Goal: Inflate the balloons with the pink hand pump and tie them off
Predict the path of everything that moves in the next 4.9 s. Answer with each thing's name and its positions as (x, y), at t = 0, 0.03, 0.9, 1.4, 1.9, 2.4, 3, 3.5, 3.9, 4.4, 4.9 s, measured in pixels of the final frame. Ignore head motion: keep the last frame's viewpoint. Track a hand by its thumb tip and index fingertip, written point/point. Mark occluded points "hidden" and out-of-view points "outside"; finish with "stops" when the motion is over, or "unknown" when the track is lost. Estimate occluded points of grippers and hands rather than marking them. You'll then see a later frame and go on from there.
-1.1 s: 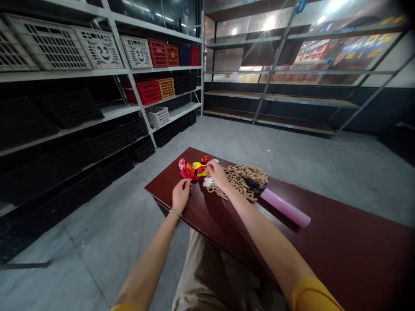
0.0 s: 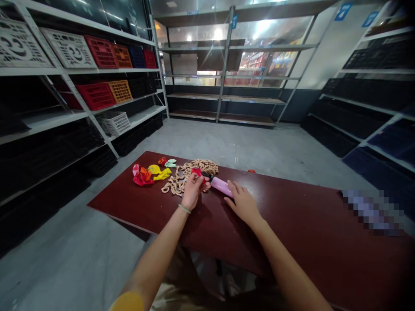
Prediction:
red balloon: (196, 173) (195, 172) (189, 175) (188, 176) (195, 177) (189, 176) (193, 173) (192, 167) (173, 169) (182, 180) (170, 174)
pink hand pump: (222, 186) (222, 186) (232, 214) (225, 212) (222, 211) (235, 229) (229, 231) (226, 225) (230, 233) (223, 229) (225, 232)
left hand: (204, 177)/(202, 174) (203, 177)/(201, 173) (192, 176)/(193, 172) (195, 177)/(194, 172) (199, 177)/(202, 175) (198, 172)/(202, 179) (207, 183)/(209, 191) (204, 182)/(206, 189) (192, 179)/(194, 185) (199, 189)/(202, 196) (185, 182)/(188, 188)
right hand: (227, 196)/(228, 181) (227, 196)/(228, 181) (240, 229)/(238, 208) (234, 228)/(233, 207) (228, 228)/(231, 206) (243, 251)/(245, 226) (238, 251)/(239, 227) (233, 245)/(234, 223) (240, 254)/(240, 228) (233, 248)/(234, 225) (234, 249)/(234, 226)

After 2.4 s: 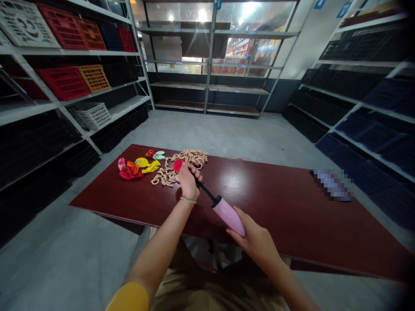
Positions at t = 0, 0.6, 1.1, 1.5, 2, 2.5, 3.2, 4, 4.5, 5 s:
red balloon: (178, 165) (181, 162) (180, 156) (161, 160) (172, 169) (158, 164) (144, 162) (150, 165) (165, 167) (169, 162)
pink hand pump: (224, 211) (219, 213) (216, 208) (220, 215) (214, 212) (215, 214) (215, 214) (220, 216) (210, 214) (209, 209)
left hand: (187, 161)/(191, 168) (196, 171)/(199, 178) (193, 170)/(195, 177) (182, 169)/(184, 174) (189, 177)/(193, 184) (175, 171)/(178, 177) (166, 169)/(169, 175) (169, 170)/(173, 175) (179, 173)/(183, 179) (182, 171)/(186, 177)
right hand: (231, 229)/(233, 207) (227, 229)/(228, 208) (222, 224)/(223, 206) (229, 231)/(229, 209) (222, 227)/(223, 207) (223, 228)/(223, 208) (231, 230)/(228, 210) (230, 229)/(231, 211) (220, 229)/(221, 211) (217, 223)/(219, 207)

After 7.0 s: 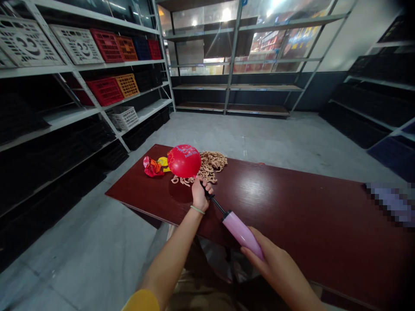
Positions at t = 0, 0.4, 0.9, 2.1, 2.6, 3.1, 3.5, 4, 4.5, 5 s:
pink hand pump: (237, 228) (217, 210) (231, 223) (229, 220) (218, 208) (232, 223) (219, 212) (221, 212) (230, 223) (220, 211)
right hand: (245, 246)/(244, 228) (225, 224)/(229, 215) (240, 239)/(242, 227) (237, 237)/(238, 221) (226, 223)/(228, 214) (242, 241)/(239, 227) (226, 227)/(227, 214) (229, 226)/(229, 218) (239, 240)/(238, 226) (227, 226)/(228, 213)

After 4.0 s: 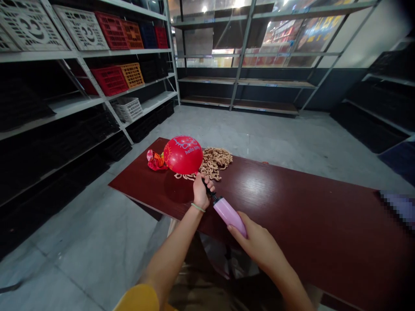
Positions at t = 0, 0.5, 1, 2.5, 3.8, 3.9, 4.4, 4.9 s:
red balloon: (184, 155) (185, 155) (184, 156) (189, 148) (255, 211) (253, 209) (250, 231) (254, 241)
pink hand pump: (226, 212) (235, 223) (224, 210) (228, 169) (234, 175) stops
left hand: (201, 172)/(203, 177) (202, 171)/(205, 177) (203, 170)/(206, 176) (201, 173)/(204, 181) (232, 201)/(219, 210) (229, 199)/(217, 208) (224, 190)/(225, 173) (243, 208)/(237, 191)
right hand: (233, 226)/(233, 217) (243, 241)/(242, 226) (231, 225)/(232, 212) (238, 177)/(240, 164) (232, 206)/(230, 203) (230, 202)/(227, 200) (243, 193)/(238, 199) (243, 199)/(235, 202)

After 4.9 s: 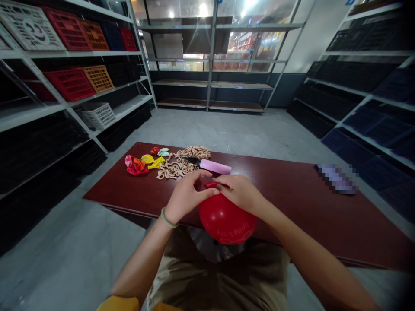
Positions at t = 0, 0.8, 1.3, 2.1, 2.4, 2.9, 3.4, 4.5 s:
red balloon: (228, 215) (212, 212) (193, 209) (207, 205) (231, 184) (225, 193) (227, 164) (220, 179)
beige elastic tie: hidden hidden hidden (197, 166) (211, 167) (214, 170) (211, 175) (225, 174)
left hand: (216, 191)/(211, 178) (189, 180)/(190, 182) (171, 179)/(173, 183) (197, 173)/(197, 175) (210, 172)/(210, 172) (211, 167)/(209, 168) (211, 166)/(209, 166) (210, 174)/(213, 174)
right hand: (217, 184)/(211, 188) (196, 186)/(198, 193) (180, 169)/(181, 165) (200, 159)/(198, 162) (217, 160)/(213, 164) (226, 177)/(220, 183) (212, 186)/(212, 180) (238, 175)/(239, 179)

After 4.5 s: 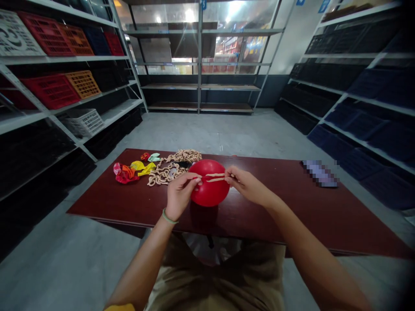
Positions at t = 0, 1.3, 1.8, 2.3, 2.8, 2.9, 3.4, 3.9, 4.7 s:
red balloon: (209, 183) (204, 193) (207, 191) (208, 190) (212, 195) (215, 197) (219, 204) (217, 200) (215, 202)
beige elastic tie: (213, 177) (209, 181) (206, 184) (205, 185) (204, 187) (204, 186) (201, 187) stops
left hand: (199, 178)/(201, 178) (194, 175)/(195, 175) (195, 177)/(199, 176) (203, 188)/(205, 188) (200, 184)/(200, 191) (202, 186)/(201, 192) (209, 193)/(205, 199) (202, 187)/(202, 192) (201, 188)/(201, 189)
right hand: (226, 178)/(228, 181) (219, 184)/(220, 188) (218, 185)/(215, 189) (213, 179)/(210, 185) (212, 178)/(205, 175) (210, 177)/(203, 174) (200, 181)/(198, 181) (208, 182)/(201, 178) (207, 194)/(206, 194)

